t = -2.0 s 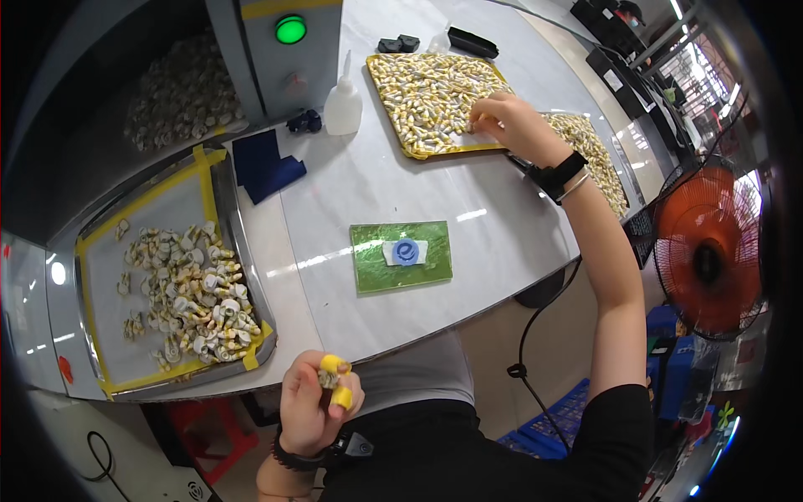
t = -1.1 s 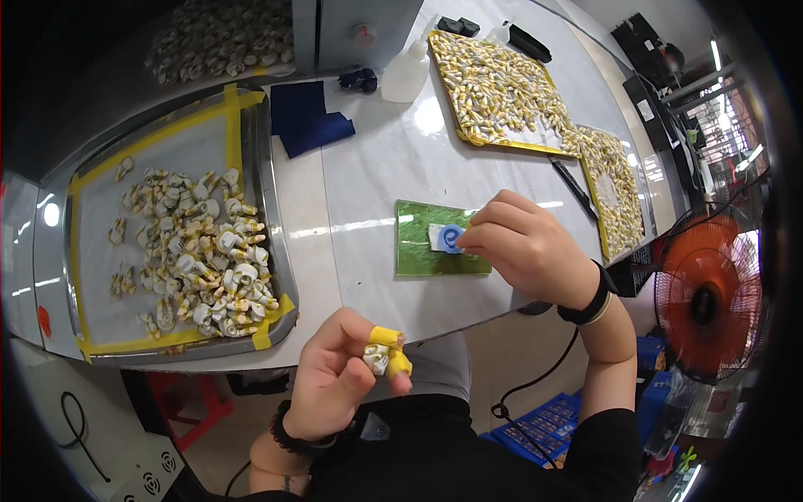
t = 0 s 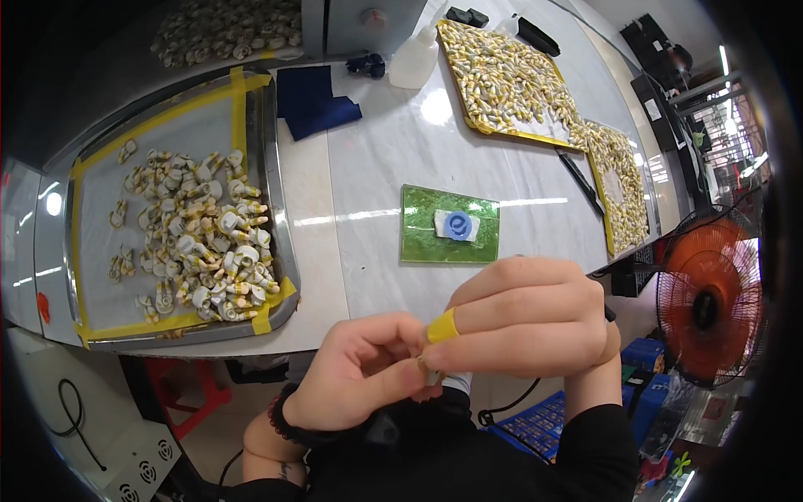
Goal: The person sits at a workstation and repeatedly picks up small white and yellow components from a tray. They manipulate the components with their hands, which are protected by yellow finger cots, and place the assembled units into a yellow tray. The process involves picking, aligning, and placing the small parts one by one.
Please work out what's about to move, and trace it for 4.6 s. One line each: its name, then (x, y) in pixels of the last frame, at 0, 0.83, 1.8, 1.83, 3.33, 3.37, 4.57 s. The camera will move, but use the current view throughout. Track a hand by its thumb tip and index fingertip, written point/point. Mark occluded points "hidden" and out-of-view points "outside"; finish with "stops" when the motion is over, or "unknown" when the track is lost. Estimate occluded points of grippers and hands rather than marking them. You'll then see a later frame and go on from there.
white and yellow figurine body: (430, 371) (368, 405) (372, 406) (370, 404) (422, 404) (421, 403) (426, 372)
small yellow and white figurine limb: hidden (381, 419) (390, 420) (387, 418) (450, 410) (450, 410) (418, 394)
small yellow and white figurine limb: hidden hidden (478, 236) (476, 235) (439, 388) stops
left hand: (421, 368)/(441, 351) (380, 427)/(379, 383) (387, 426)/(380, 385) (384, 425)/(378, 384) (445, 412)/(421, 385) (446, 411)/(421, 384) (433, 388)/(411, 354)
right hand: (449, 347)/(442, 345) (645, 173)/(643, 164) (493, 243)/(490, 232) (491, 240)/(487, 230) (448, 380)/(450, 378) (447, 380)/(450, 378) (463, 380)/(461, 361)

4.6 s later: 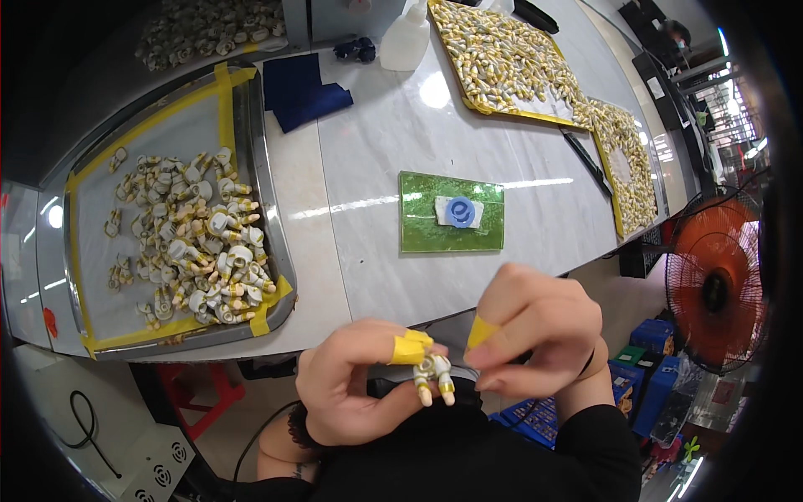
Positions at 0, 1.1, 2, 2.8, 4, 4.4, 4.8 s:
white and yellow figurine body: (432, 369) (449, 398) hidden hidden hidden hidden hidden
small yellow and white figurine limb: (424, 393) (454, 414) hidden hidden hidden hidden hidden
small yellow and white figurine limb: (447, 390) (465, 418) hidden hidden hidden hidden hidden
left hand: (440, 385)/(415, 351) (437, 395)/(431, 386) (190, 244)/(168, 237) (186, 312)/(172, 304) (191, 325)/(174, 314) stops
right hand: (471, 377)/(468, 359) (469, 384)/(464, 388) (532, 240)/(529, 238) (539, 217)/(531, 218) (541, 221)/(534, 221) (533, 222)/(530, 215) (531, 224)/(530, 211)

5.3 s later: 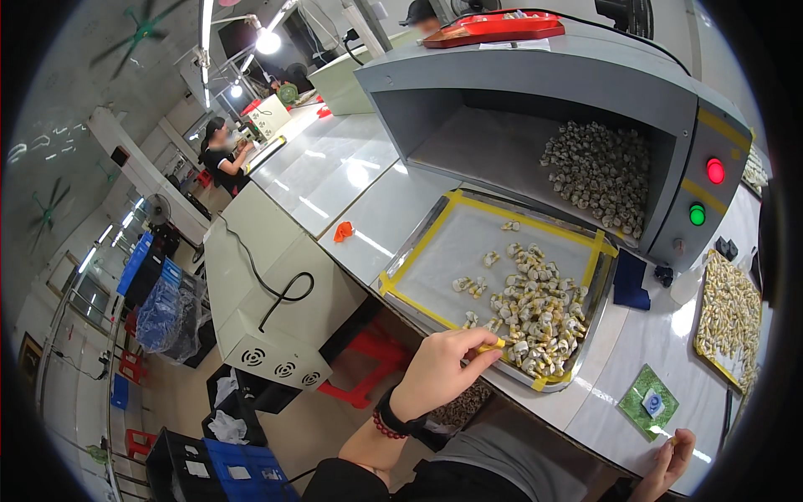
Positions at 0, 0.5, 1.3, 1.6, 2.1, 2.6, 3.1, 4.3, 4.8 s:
right hand: (670, 443)/(677, 431) (670, 443)/(676, 433) (671, 449)/(678, 434) (674, 450)/(679, 434) (677, 447)/(684, 435) (679, 450)/(682, 438) (678, 450)/(679, 441) (667, 452)/(670, 443) (662, 456)/(673, 450)

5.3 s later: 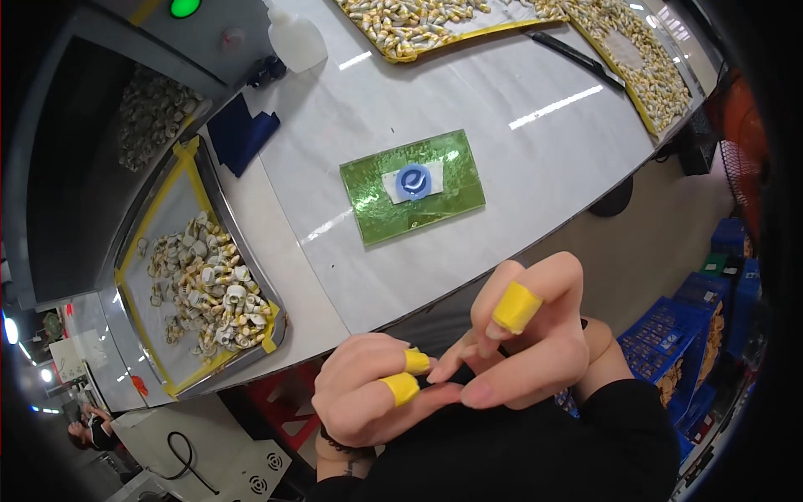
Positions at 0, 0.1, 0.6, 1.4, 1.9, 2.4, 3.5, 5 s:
left hand: (465, 386)/(395, 385) (464, 385)/(397, 387) (442, 374)/(416, 383) (439, 366)/(404, 374) (442, 378)/(397, 380) (445, 384)/(354, 391) (452, 407)/(379, 415) (452, 398)/(381, 403)
right hand: (456, 353)/(467, 389) (445, 367)/(456, 401) (431, 360)/(407, 409) (423, 367)/(387, 402) (413, 371)/(388, 401) (437, 381)/(443, 358) (441, 398)/(437, 384) (434, 384)/(424, 374)

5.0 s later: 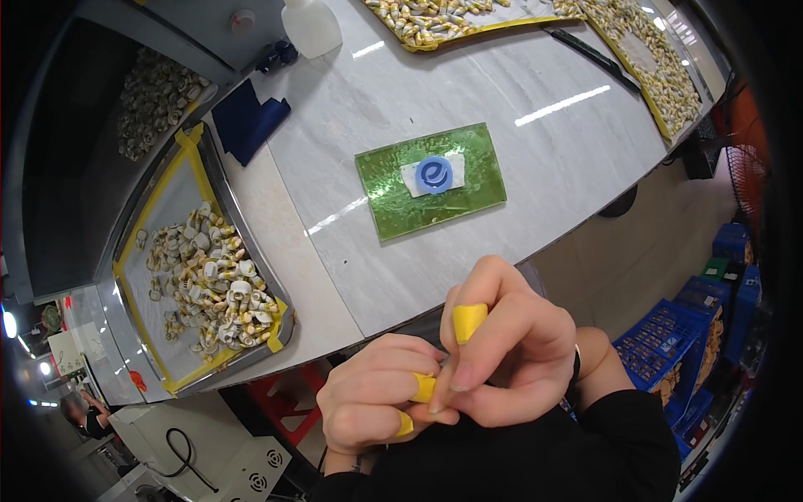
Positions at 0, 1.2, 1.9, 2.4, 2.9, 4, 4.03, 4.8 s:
left hand: (469, 402)/(396, 409) (463, 398)/(392, 407) (464, 394)/(394, 404) (463, 394)/(397, 400) (462, 392)/(396, 398) (180, 119)/(166, 106) (182, 113)/(168, 102) (390, 421)/(399, 423)
right hand: (453, 389)/(449, 381) (451, 390)/(450, 382) (454, 386)/(448, 380) (454, 381)/(448, 374) (455, 386)/(452, 375) (596, 220)/(596, 205) (606, 222)/(605, 204) (530, 458)/(544, 428)

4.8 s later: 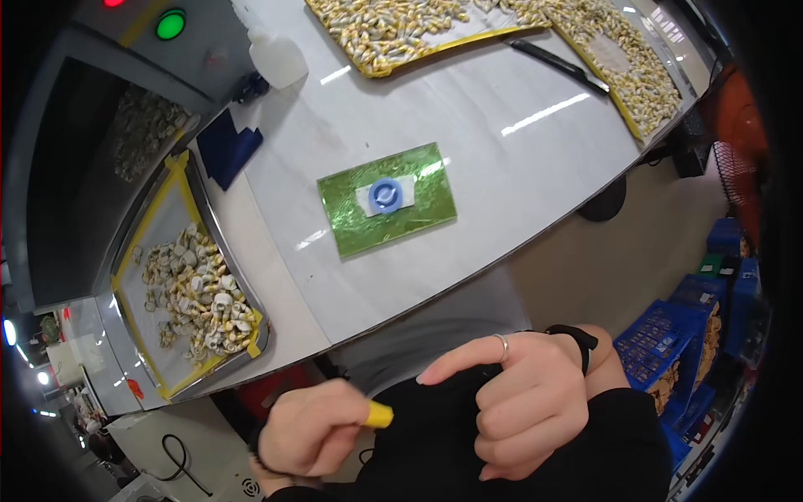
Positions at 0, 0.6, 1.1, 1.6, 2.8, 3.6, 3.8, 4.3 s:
left hand: (355, 416)/(360, 418) (443, 411)/(390, 406) (433, 420)/(365, 409) (427, 410)/(380, 407) (404, 406)/(375, 404) (385, 406)/(372, 398) (388, 403)/(364, 402) (417, 414)/(353, 415)
right hand: (476, 459)/(496, 431) (452, 475)/(478, 459) (448, 489)/(487, 467) (445, 488)/(479, 463) (420, 470)/(454, 461) (412, 457)/(446, 457) (412, 458)/(446, 457) (412, 465)/(447, 459)

